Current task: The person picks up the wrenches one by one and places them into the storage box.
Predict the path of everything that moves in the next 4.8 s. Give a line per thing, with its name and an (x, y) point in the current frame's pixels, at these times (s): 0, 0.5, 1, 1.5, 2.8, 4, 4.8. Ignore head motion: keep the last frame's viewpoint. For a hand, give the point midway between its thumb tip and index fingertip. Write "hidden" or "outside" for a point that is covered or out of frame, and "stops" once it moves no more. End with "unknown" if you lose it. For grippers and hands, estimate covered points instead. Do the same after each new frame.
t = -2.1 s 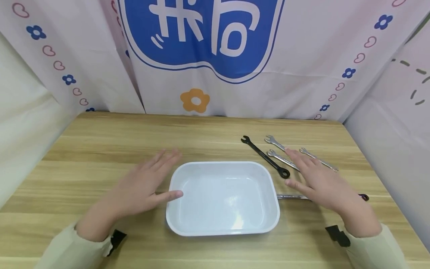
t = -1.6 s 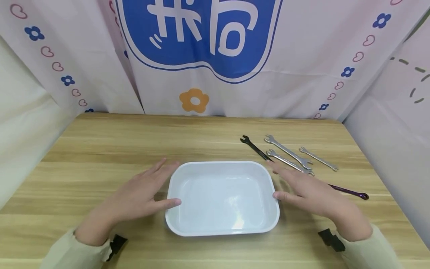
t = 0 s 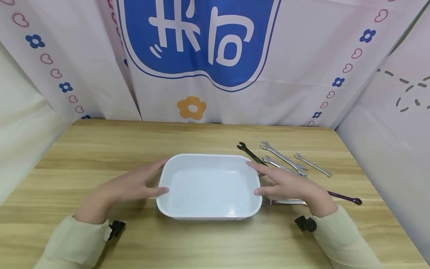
white plastic storage box: (210, 187) (204, 180) stops
right hand: (244, 175) (239, 170) (237, 169) (238, 167) (263, 185) (271, 202) (274, 203)

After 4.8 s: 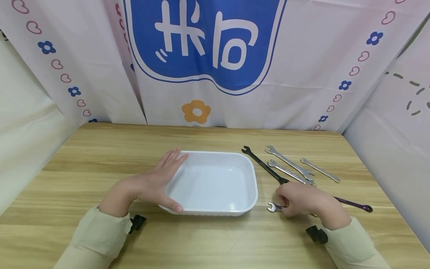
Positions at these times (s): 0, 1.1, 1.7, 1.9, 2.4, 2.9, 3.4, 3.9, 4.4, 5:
silver open-end wrench: (292, 210) (294, 206) (293, 198) (292, 196) (284, 185) (264, 177) (236, 179) (222, 186) (220, 192) (223, 195)
right hand: (279, 208) (276, 203) (275, 196) (274, 193) (264, 182) (247, 174) (221, 179) (209, 186) (208, 193) (210, 197)

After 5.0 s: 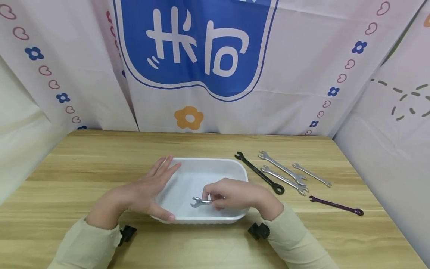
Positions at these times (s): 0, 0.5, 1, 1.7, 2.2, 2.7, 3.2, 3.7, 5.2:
silver open-end wrench: (216, 202) (215, 204) (217, 206) (216, 207) (214, 211) stops
right hand: (203, 204) (204, 204) (207, 205) (211, 207) (212, 207) (211, 208) (213, 199) (218, 191) (288, 183)

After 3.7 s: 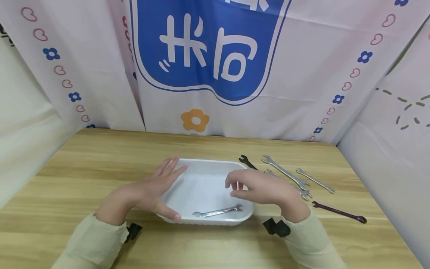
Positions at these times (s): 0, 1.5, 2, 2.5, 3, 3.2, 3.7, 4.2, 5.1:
purple combination wrench: (339, 211) (339, 211) (339, 211) (339, 211) (339, 211) (340, 212) (338, 206) (337, 206) (335, 203)
right hand: (224, 192) (293, 187) (313, 190) (319, 195) (320, 204) (321, 206) (316, 204) (314, 205) (311, 198)

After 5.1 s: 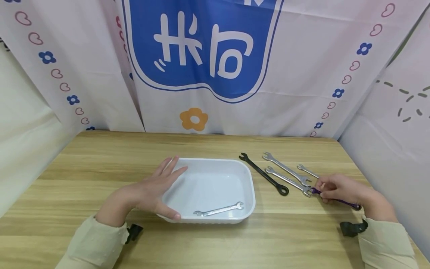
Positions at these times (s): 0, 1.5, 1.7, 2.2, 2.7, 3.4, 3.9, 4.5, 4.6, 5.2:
purple combination wrench: (336, 199) (318, 189) (312, 188) (296, 181) (276, 175) (250, 176) (239, 177) (234, 181) (233, 182) (230, 185)
right hand: (312, 194) (292, 186) (286, 186) (269, 181) (253, 176) (228, 178) (217, 183) (212, 188) (211, 190) (207, 192)

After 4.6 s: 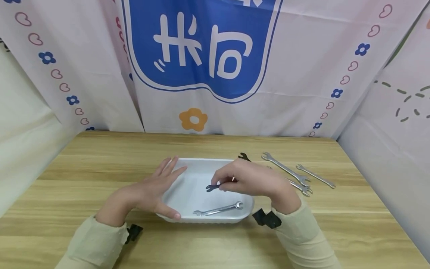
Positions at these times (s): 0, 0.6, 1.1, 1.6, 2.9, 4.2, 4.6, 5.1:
purple combination wrench: (232, 182) (229, 185) (228, 185) (228, 185) (220, 195) stops

